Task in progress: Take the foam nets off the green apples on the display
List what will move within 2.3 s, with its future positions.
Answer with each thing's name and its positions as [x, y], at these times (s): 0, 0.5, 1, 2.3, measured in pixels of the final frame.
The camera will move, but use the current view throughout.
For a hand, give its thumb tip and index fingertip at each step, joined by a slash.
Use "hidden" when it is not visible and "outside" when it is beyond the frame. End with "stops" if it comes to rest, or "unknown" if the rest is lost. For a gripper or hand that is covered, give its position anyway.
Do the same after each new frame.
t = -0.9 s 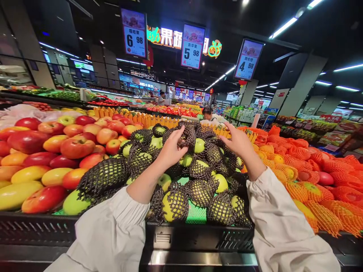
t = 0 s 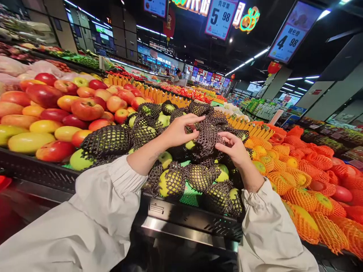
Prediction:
black foam net: [207, 138] [208, 146] [215, 136] [229, 133]
left hand: [198, 133]/[208, 119] [202, 131]/[199, 141] [198, 130]/[196, 132] [195, 149]/[189, 133]
right hand: [213, 146]/[217, 138] [219, 136]/[219, 140] [228, 136]/[223, 135] [230, 135]/[229, 127]

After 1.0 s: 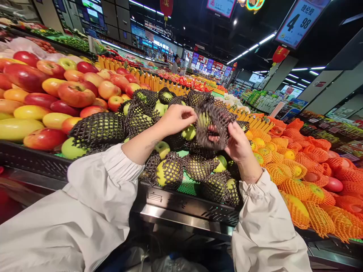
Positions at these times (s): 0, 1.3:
black foam net: [214, 126] [230, 124]
left hand: [197, 119]/[195, 122] [193, 140]/[187, 123]
right hand: [229, 125]/[223, 125] [230, 124]/[230, 117]

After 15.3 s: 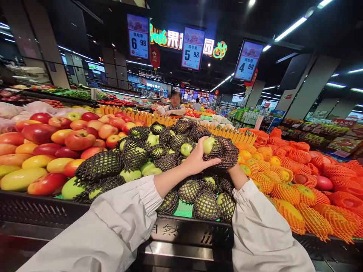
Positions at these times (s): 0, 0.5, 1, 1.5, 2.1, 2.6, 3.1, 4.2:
black foam net: hidden hidden [221, 149] [215, 151] [214, 149] [213, 149] [217, 151] [210, 171]
green apple: [210, 146] [209, 152] [200, 139] [202, 145] [208, 148] [209, 149] [213, 151] [210, 168]
left hand: [220, 161]/[209, 138] [220, 160]/[210, 144] [207, 141]/[198, 136] [209, 147]/[203, 141] [210, 146]/[207, 149] [197, 137]/[196, 142] [211, 141]/[211, 143] [199, 135]/[203, 144]

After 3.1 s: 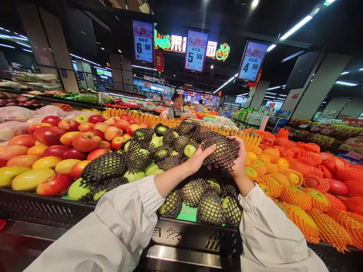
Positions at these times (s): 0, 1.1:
black foam net: [221, 153] [215, 173]
green apple: [217, 153] [214, 170]
left hand: [215, 142]/[215, 144] [203, 136]/[207, 145]
right hand: [220, 153]/[228, 139] [208, 179]/[213, 165]

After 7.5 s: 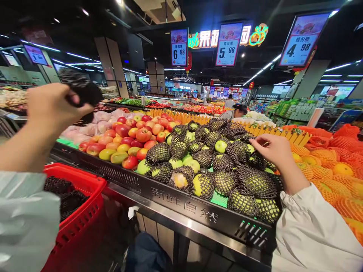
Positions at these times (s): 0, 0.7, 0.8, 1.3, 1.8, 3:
black foam net: [82, 89] [137, 142] [137, 142] [138, 146] hidden hidden
left hand: [92, 101]/[82, 105] [211, 134]/[205, 135] [208, 127]/[199, 129] [148, 135]/[143, 134] [211, 146]/[212, 143] [190, 146]/[183, 137]
right hand: [250, 141]/[256, 146] [251, 132]/[253, 135] [251, 133]/[252, 135] [246, 135]/[247, 139] [242, 136]/[245, 141] [232, 133]/[239, 128]

